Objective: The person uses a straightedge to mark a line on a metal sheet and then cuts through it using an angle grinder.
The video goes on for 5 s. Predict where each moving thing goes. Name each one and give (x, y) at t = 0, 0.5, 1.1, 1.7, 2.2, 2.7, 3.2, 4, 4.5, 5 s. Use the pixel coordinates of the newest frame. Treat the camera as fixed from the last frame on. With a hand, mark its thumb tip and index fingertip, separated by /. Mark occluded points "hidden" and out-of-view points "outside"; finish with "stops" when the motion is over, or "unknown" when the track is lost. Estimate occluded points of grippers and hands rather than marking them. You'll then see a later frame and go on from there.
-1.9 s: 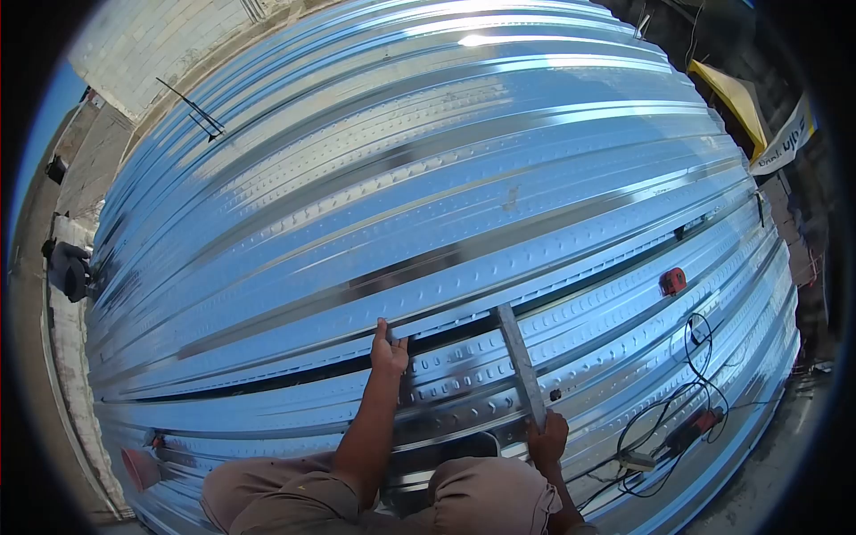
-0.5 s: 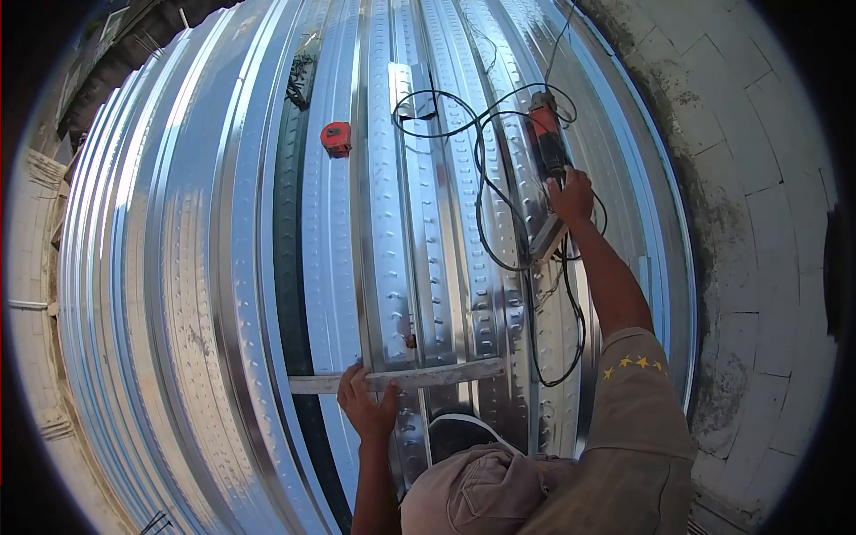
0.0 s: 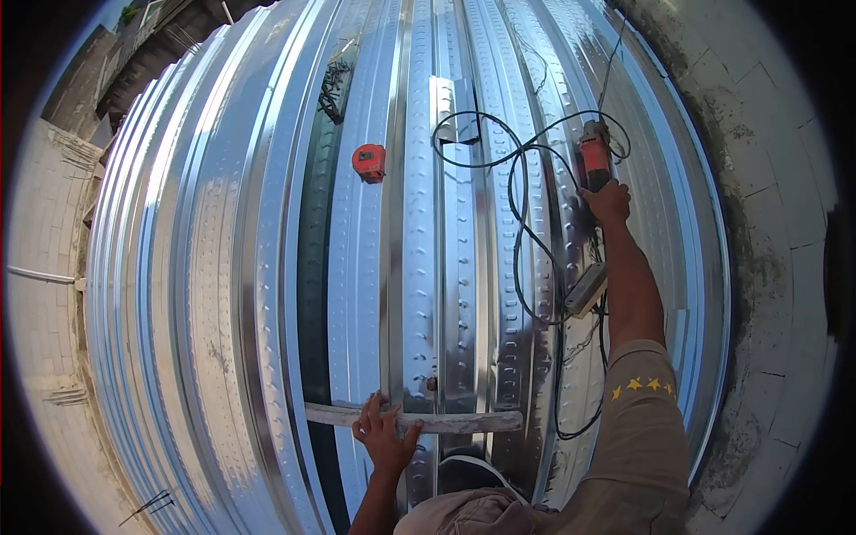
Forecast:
red and black corded angle grinder: (595, 160) (635, 184) (805, 146) (664, 436) (674, 343) outside hidden (94, 409) (94, 432) (76, 403)
left hand: (417, 426)/(396, 409) (418, 428)/(396, 411) (413, 427)/(393, 410) (605, 355)/(599, 267) (558, 367)/(550, 362) (287, 458)/(268, 433) (294, 513)/(251, 503) (232, 490)/(231, 485) (138, 429)/(142, 404) (118, 399)/(128, 375)
right hand: (583, 193)/(612, 186) (667, 205)/(662, 177) unknown

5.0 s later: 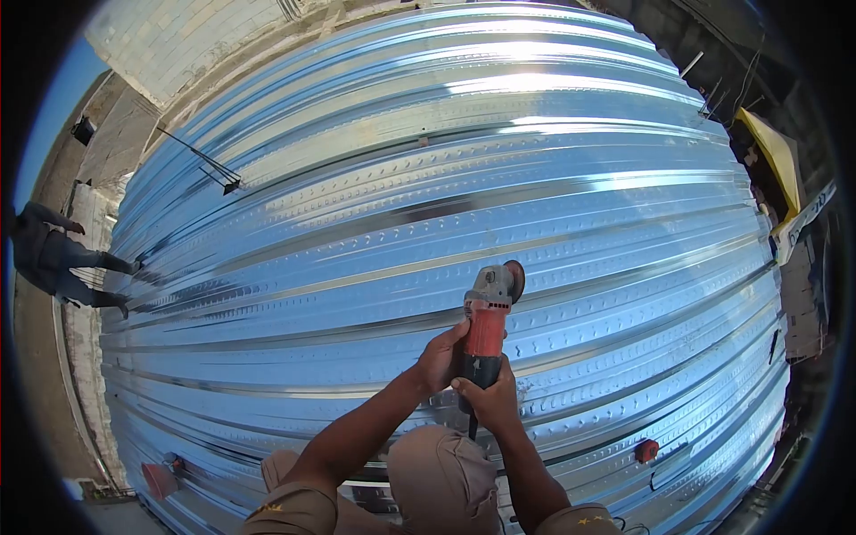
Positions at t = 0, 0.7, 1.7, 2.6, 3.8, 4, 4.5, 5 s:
red and black corded angle grinder: (486, 332) (466, 217) (405, 171) (416, 171) (429, 153) stops
left hand: (464, 317)/(497, 320) (441, 211)/(480, 232) (328, 298)/(321, 282) (331, 315)/(320, 312) (336, 320)/(325, 314) (337, 317)/(324, 313) (361, 277)/(347, 271) (398, 183)/(394, 187)
right hand: (454, 383)/(477, 361) (438, 275)/(471, 255) (402, 201)/(423, 184) (409, 199)/(430, 189) (424, 178)/(439, 173) stops

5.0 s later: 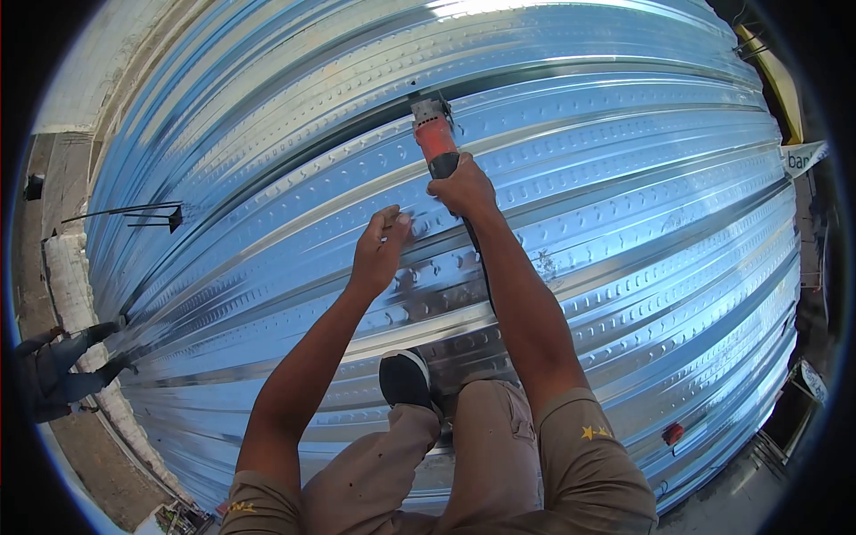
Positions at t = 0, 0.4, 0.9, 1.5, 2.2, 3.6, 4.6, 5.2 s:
red and black corded angle grinder: (436, 139) (437, 134) (438, 133) (439, 137) (441, 138) (448, 145) stops
left hand: (405, 219)/(395, 210) (452, 142)/(444, 153) (450, 135)/(446, 149) (455, 142)/(446, 157) (455, 144)/(448, 160) (462, 149)/(452, 157) (449, 150)/(449, 162) (451, 145)/(455, 161)

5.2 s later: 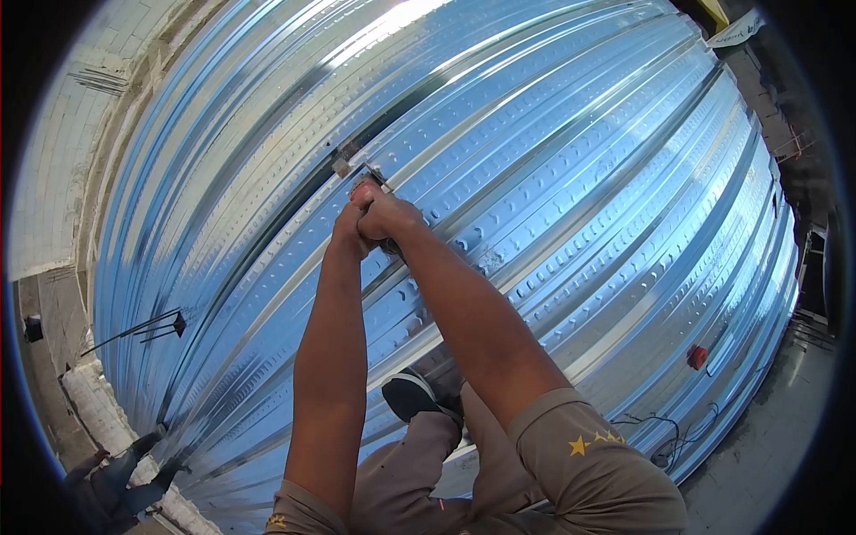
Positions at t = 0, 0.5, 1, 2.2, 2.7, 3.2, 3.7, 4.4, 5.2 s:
red and black corded angle grinder: (366, 197) (367, 194) (368, 192) (369, 195) (375, 195) (372, 196) (387, 231) (476, 403) hidden
left hand: (368, 192)/(379, 202) (368, 189)/(382, 198) (370, 188)/(383, 198) (367, 195)/(383, 205) (369, 195)/(385, 206) (370, 196)/(386, 203) (386, 239)/(394, 240) (455, 434)/(463, 394) unknown
right hand: (367, 224)/(370, 205) (367, 224)/(368, 211) (370, 224)/(371, 213) (368, 229)/(367, 217) (375, 229)/(374, 217) (376, 229)/(373, 217) (391, 284)/(416, 249) (462, 443)/(449, 412) unknown

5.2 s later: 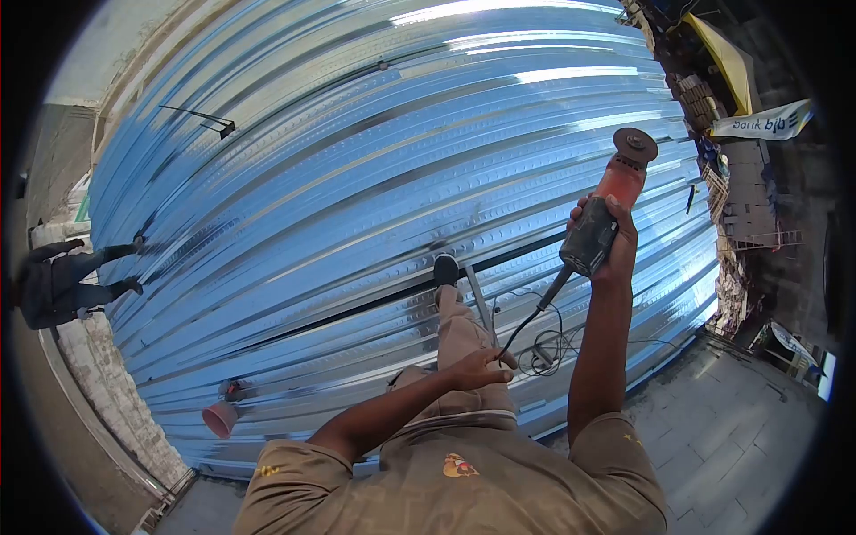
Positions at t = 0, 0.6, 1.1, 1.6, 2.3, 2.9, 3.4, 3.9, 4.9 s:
red and black corded angle grinder: (611, 201) (650, 425) (557, 347) (508, 302) (496, 286) (495, 280) (495, 280) (495, 277) (498, 285)
left hand: (510, 374)/(513, 364) (504, 497)/(506, 496) (484, 445)/(481, 443) (488, 373)/(482, 369) (492, 358)/(488, 354) (495, 352)/(492, 346) (493, 352)/(492, 345) (482, 323)/(476, 308) (478, 305)/(471, 291)
right hand: (612, 198)/(592, 197) (635, 430)/(642, 413) (545, 361)/(553, 347) (498, 311)/(508, 302) (489, 294)/(499, 288) (489, 289)/(499, 283) (487, 289)/(497, 283) (487, 286)/(497, 280) (492, 293)/(497, 287)

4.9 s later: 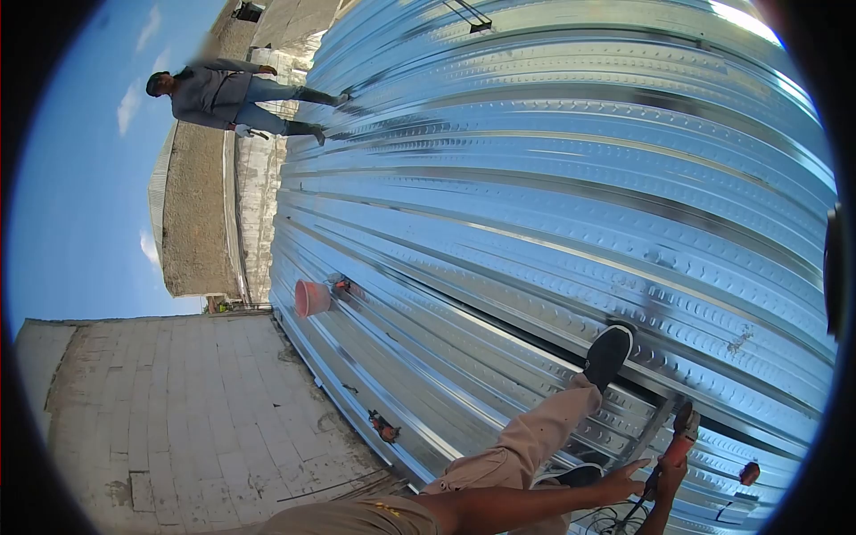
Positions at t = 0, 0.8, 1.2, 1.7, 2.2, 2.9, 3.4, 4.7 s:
left hand: (639, 487)/(651, 453) (637, 495)/(648, 461) (633, 502)/(636, 490) (639, 499)/(641, 488) (641, 463)/(649, 426) unknown
right hand: (662, 456)/(671, 452) (656, 458)/(664, 455) (661, 449)/(674, 450) (663, 447)/(675, 446) (660, 465)/(669, 459) (663, 474)/(670, 471) (668, 456)/(675, 455) unknown

